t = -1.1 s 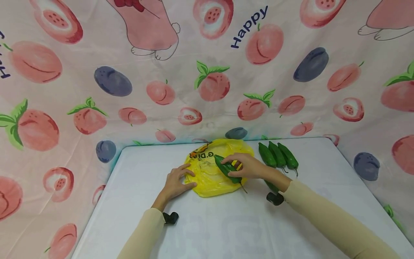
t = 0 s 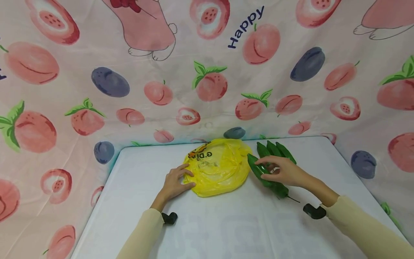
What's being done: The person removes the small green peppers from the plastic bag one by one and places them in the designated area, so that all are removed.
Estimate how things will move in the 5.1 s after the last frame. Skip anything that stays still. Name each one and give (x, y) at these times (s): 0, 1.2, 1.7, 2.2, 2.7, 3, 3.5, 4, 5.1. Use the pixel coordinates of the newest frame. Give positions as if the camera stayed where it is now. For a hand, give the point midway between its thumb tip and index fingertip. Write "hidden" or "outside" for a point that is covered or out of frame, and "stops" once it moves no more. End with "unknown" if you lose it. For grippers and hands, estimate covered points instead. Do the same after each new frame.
small green pepper: (260, 171) (292, 177) (297, 181) (297, 183) (296, 184) stops
right hand: (259, 171) (291, 174) (295, 178) (296, 179) (295, 180) (294, 180) (292, 182) (292, 182) (294, 179)

